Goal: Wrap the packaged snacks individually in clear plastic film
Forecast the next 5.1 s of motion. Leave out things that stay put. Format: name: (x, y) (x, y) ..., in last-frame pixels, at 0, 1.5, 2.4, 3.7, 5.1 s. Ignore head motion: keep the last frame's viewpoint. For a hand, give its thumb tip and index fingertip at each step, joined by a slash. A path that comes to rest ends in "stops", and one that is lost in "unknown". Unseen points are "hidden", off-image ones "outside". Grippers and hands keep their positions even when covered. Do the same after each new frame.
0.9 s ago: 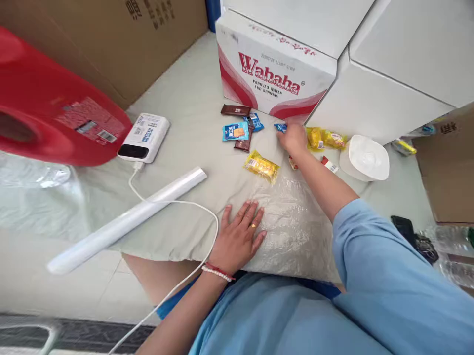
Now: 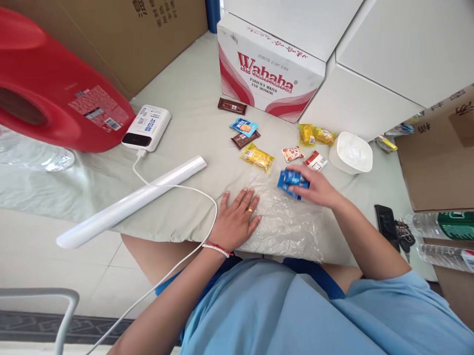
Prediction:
dark blue snack packet: (294, 178) (284, 209) (284, 209) (279, 207) (275, 201)
clear plastic film sheet: (285, 217) (278, 213) (285, 202) (270, 204) (273, 200)
left hand: (260, 216)/(261, 198) (242, 248)/(251, 241) (250, 183)/(247, 178) (255, 183)/(249, 186) (281, 227)/(288, 216)
right hand: (289, 188)/(285, 169) (313, 261)/(305, 250) (328, 198)/(323, 191) (285, 220)/(271, 215) (282, 197)/(277, 197)

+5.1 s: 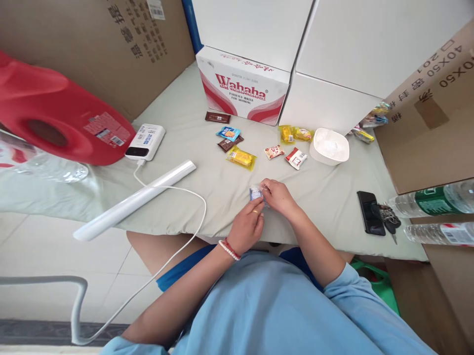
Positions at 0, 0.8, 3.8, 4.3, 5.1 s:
dark blue snack packet: (256, 193) (280, 205) (358, 133) stops
clear plastic film sheet: (256, 193) (280, 205) (358, 133) stops
clear plastic film sheet: hidden hidden (327, 146) (327, 146) (288, 192)
left hand: (261, 214)/(268, 204) (282, 232)/(286, 233) unknown
right hand: (263, 189)/(259, 190) (288, 205)/(285, 200) (358, 137)/(360, 132) (337, 144)/(335, 140) (298, 190)/(300, 190)

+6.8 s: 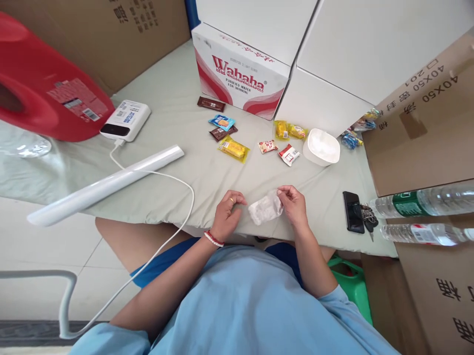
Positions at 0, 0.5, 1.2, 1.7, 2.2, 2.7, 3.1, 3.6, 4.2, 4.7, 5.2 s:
clear plastic film sheet: (265, 208) (261, 216) (258, 202) (269, 198) (263, 203) (262, 202) (261, 194) (259, 193) (253, 199) (246, 206) (267, 217)
left hand: (240, 207)/(247, 205) (249, 198)/(245, 202) (241, 197)/(239, 206) (237, 199)/(233, 207) (240, 205)/(232, 212) (237, 204)/(228, 210) (232, 192)/(225, 193) (276, 195)/(268, 204) (267, 206)/(273, 213) (259, 211)/(264, 219) (237, 212)/(246, 218)
right hand: (277, 192)/(278, 191) (277, 206)/(276, 196) (272, 202)/(274, 203) (310, 200)/(310, 199) (289, 186)/(287, 184) (289, 184)/(288, 186) (294, 191)/(290, 191) (277, 216)/(271, 214) (270, 208)/(271, 202) (263, 212)/(264, 206) (291, 193)/(294, 194)

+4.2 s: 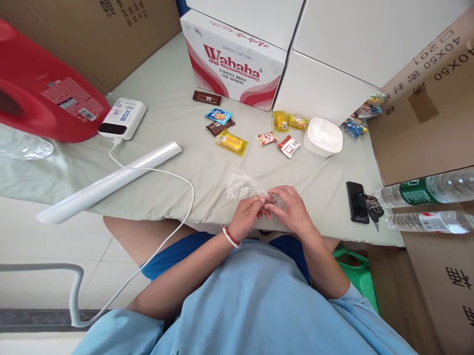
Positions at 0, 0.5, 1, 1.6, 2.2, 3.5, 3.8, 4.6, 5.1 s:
clear plastic film sheet: (250, 191) (243, 199) (265, 209) (264, 203) (260, 202) (265, 197) (256, 196) stops
white and red snack packet: (289, 146) (289, 146) (289, 146) (289, 146) (289, 146) (289, 146) (289, 146) (285, 143) (279, 154)
left hand: (266, 198)/(273, 205) (258, 203)/(263, 212) (236, 205)/(246, 211) (227, 192)/(231, 183) (237, 189)/(238, 191) (245, 182)/(245, 172) (247, 185)/(245, 169) (240, 187)/(239, 169) (240, 186)/(239, 169)
right hand: (269, 200)/(270, 194) (262, 204)/(263, 198) (291, 184)/(294, 185) (298, 193)/(299, 197) (284, 206)/(279, 205) (294, 174)/(297, 182) (283, 188)/(281, 175) (283, 142)/(296, 139) (285, 167)/(280, 149)

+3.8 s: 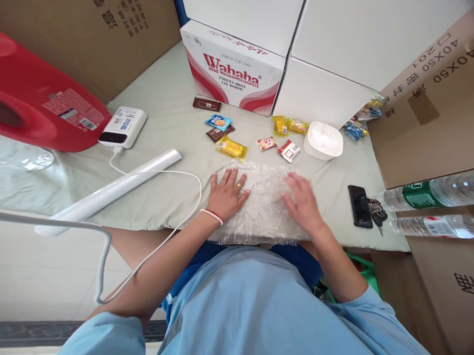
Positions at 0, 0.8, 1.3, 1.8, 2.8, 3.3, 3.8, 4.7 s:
white and red snack packet: (289, 151) (285, 149) (280, 161) (251, 191) (249, 192) (249, 192) hidden hidden
red and cream snack packet: (266, 143) (266, 143) (266, 143) (266, 143) (270, 186) (261, 190) (259, 190) (262, 196)
right hand: (284, 194)/(282, 180) (283, 147)/(296, 144) (286, 172)/(280, 155) (264, 204)/(255, 188) (272, 179)/(266, 178) (262, 196)/(259, 182) (260, 199)/(256, 180) (287, 235)/(283, 231)

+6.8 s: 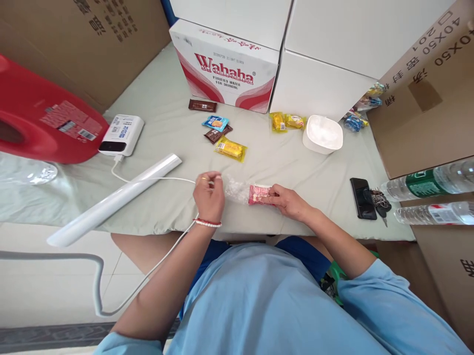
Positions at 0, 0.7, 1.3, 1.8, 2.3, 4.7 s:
clear plastic film sheet: (244, 191) (264, 192) (275, 194) (260, 188) (280, 193) hidden
red and cream snack packet: (260, 194) (264, 192) (267, 192) (261, 188) (280, 193) hidden
left hand: (217, 176)/(219, 173) (261, 201)/(265, 201) (264, 210)/(272, 196) (255, 201)/(259, 190) (279, 211)/(283, 207) unknown
right hand: (266, 201)/(261, 201) (268, 205)/(261, 205) (295, 193)/(295, 194) (266, 184)/(265, 187) (286, 196)/(279, 192) unknown

